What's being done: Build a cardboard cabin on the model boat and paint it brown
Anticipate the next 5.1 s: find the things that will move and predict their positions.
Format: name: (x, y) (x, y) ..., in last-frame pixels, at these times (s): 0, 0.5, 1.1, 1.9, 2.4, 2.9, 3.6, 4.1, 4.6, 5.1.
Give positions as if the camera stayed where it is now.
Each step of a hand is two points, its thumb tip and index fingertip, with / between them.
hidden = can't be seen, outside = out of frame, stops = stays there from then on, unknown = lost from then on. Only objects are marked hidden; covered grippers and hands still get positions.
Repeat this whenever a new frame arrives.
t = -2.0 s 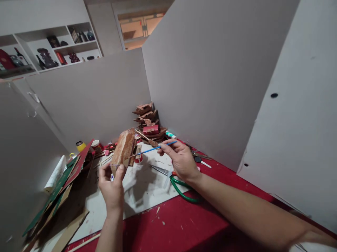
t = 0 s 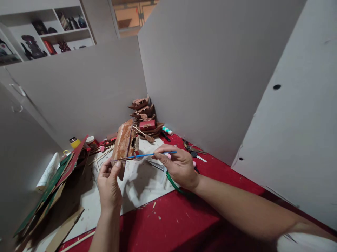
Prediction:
brown cardboard model boat: (124, 146) (125, 145) (119, 143) (117, 143) (108, 142) (101, 141) (104, 142) (112, 144) (137, 140) (129, 153)
thin blue paintbrush: (149, 155) (152, 149) (150, 161) (158, 151) (159, 145) (158, 151) (141, 163) (151, 153) (181, 138) (177, 143)
left hand: (118, 162)/(114, 158) (119, 162)/(114, 158) (114, 161)/(110, 159) (111, 161)/(110, 160) (101, 163)/(103, 157) (95, 165)/(96, 160) (104, 164)/(109, 158) (115, 169)/(121, 160) (102, 177)/(100, 171) (103, 176)/(113, 157)
right hand: (156, 154)/(155, 154) (159, 151)/(159, 150) (158, 162)/(156, 162) (166, 162)/(165, 157) (156, 155)/(156, 144) (154, 163)/(149, 156) (127, 181)/(125, 173) (139, 173)/(142, 166) (174, 160)/(180, 150) (174, 165)/(177, 154)

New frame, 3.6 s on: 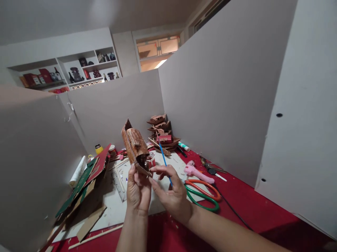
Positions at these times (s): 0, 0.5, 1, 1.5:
brown cardboard model boat: (135, 146) (143, 148) (162, 147) (157, 156)
thin blue paintbrush: (166, 165) (174, 158) (199, 149) (196, 151)
left hand: (135, 163)/(138, 160) (145, 167)/(148, 162) (132, 174)/(129, 169) (136, 171)/(141, 160)
right hand: (153, 178)/(154, 170) (164, 173)/(167, 167) (194, 166)/(198, 158) (194, 168)/(196, 160)

